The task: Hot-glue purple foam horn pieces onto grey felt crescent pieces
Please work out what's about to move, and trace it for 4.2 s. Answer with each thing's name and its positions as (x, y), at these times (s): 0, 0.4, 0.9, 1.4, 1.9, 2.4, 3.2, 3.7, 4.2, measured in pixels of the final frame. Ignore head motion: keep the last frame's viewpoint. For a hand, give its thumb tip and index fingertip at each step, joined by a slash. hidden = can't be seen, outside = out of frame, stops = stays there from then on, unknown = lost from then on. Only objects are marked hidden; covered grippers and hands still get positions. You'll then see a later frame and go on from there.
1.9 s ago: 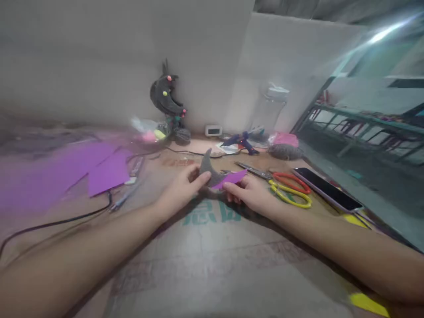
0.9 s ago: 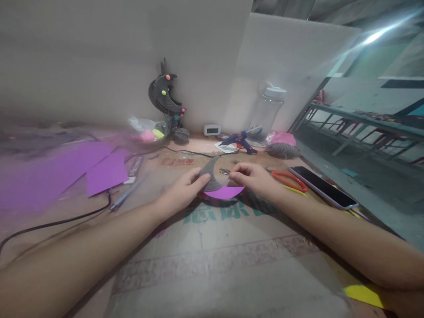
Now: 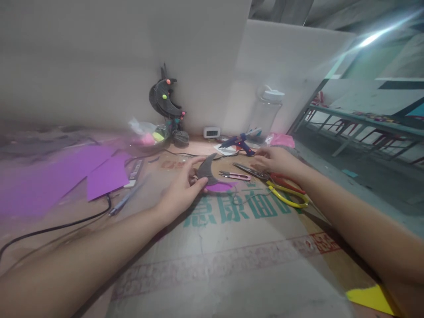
blue hot glue gun: (236, 140) (236, 140) (239, 138) (254, 160) (247, 181) (246, 184) (247, 184) (247, 185) (247, 180)
left hand: (210, 178)/(206, 159) (208, 180)/(211, 176) (210, 185)/(209, 180) (207, 183)/(212, 175) stops
right hand: (255, 157)/(254, 157) (251, 154)/(252, 145) (240, 147)/(241, 143) (248, 171)/(246, 173) (243, 190)/(244, 188) (242, 191)/(245, 189) (243, 190)/(249, 191) (243, 190)/(249, 191) (243, 186)/(247, 185)

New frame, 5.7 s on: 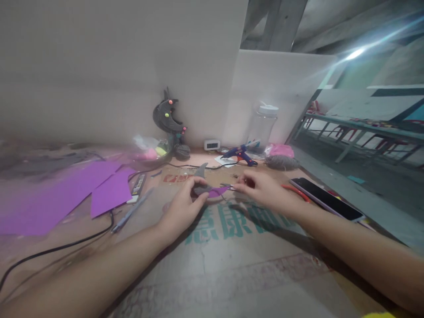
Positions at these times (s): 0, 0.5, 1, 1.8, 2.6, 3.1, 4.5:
grey felt crescent with purple foam horn: (207, 189) (210, 193) (214, 199) (213, 195) (211, 194) stops
left hand: (206, 192)/(206, 185) (207, 195)/(208, 187) (213, 203)/(215, 194) (210, 199)/(211, 186) (209, 187)/(207, 192) (207, 185)/(206, 196) (210, 190)/(208, 181)
right hand: (233, 185)/(243, 189) (229, 197)/(225, 188) (230, 191)/(229, 192) (228, 200)/(228, 195) (233, 193)/(233, 199) (238, 181)/(232, 187) (226, 213)/(230, 216)

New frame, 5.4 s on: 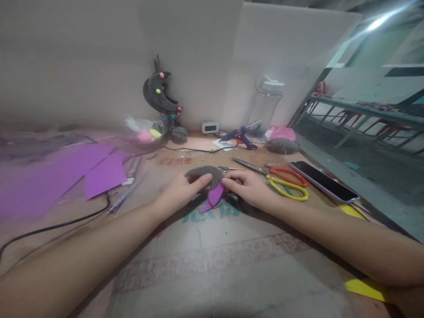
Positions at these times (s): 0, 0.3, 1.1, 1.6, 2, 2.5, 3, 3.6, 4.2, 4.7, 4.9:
grey felt crescent with purple foam horn: (215, 181) (214, 182) (217, 187) (216, 184) (213, 178) (212, 174) (209, 174) stops
blue hot glue gun: (237, 134) (237, 134) (237, 134) (237, 134) (237, 134) (237, 134) (239, 132) (246, 165) (231, 183) stops
left hand: (211, 175)/(213, 178) (210, 176)/(210, 178) (214, 181)/(212, 184) (215, 178)/(214, 183) (207, 171)/(202, 186) (207, 171)/(205, 177) (204, 169)/(201, 179) (204, 166)/(201, 173) (202, 168)/(199, 174) stops
right hand: (222, 180)/(224, 190) (221, 181)/(224, 189) (222, 180)/(228, 192) (222, 179)/(228, 191) (244, 154)/(249, 164) (249, 144)/(250, 132) (239, 141)/(241, 139) (241, 174)/(243, 176) (233, 192)/(243, 191) (230, 193)/(240, 192) (231, 192)/(238, 191)

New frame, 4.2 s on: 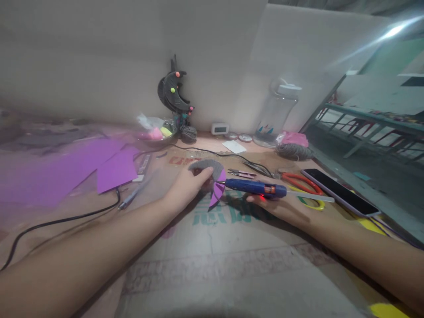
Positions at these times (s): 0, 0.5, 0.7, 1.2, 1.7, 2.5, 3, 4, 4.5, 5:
blue hot glue gun: (254, 187) (252, 190) (252, 190) (252, 190) (253, 190) (254, 189) (256, 187) (259, 180) stops
right hand: (246, 197)/(256, 196) (243, 197)/(253, 197) (243, 197)/(250, 196) (243, 198)/(252, 197) (243, 198)/(252, 197) (244, 197)/(253, 197) (246, 195)/(249, 192) (250, 188)/(253, 187) (251, 184)/(257, 186) (251, 184)/(255, 185)

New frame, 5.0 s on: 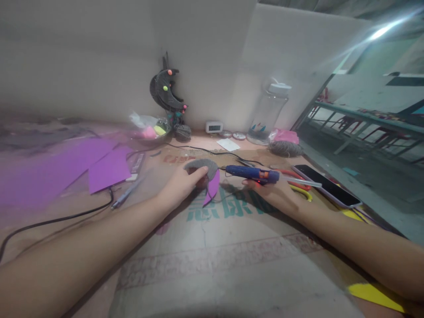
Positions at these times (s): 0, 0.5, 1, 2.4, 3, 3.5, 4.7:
blue hot glue gun: (251, 174) (268, 148) (242, 132) stops
right hand: (243, 180)/(248, 181) (261, 154)/(255, 160) (241, 138)/(242, 136) (231, 180)/(229, 185) (228, 184)/(225, 161) (244, 164)/(241, 161) (224, 192)/(219, 166)

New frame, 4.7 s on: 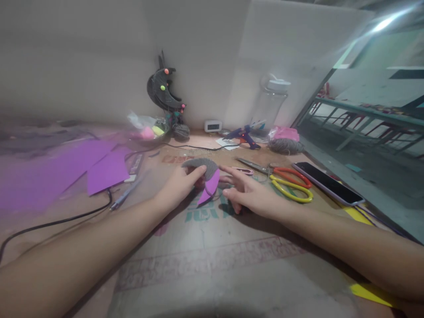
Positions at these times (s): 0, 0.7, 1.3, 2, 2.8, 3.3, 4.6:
grey felt crescent with purple foam horn: (211, 173) (216, 181) stops
left hand: (208, 167)/(207, 175) (212, 175)/(209, 184) (214, 176)/(214, 178) (214, 179)/(213, 183) (218, 181)/(213, 188) (217, 178)/(210, 190) (220, 180)/(219, 182)
right hand: (222, 192)/(217, 165) (229, 179)/(227, 181) (227, 186)/(223, 177) (226, 183)/(226, 183) (224, 183)/(224, 187) (230, 173)/(223, 168) (222, 183)/(223, 188)

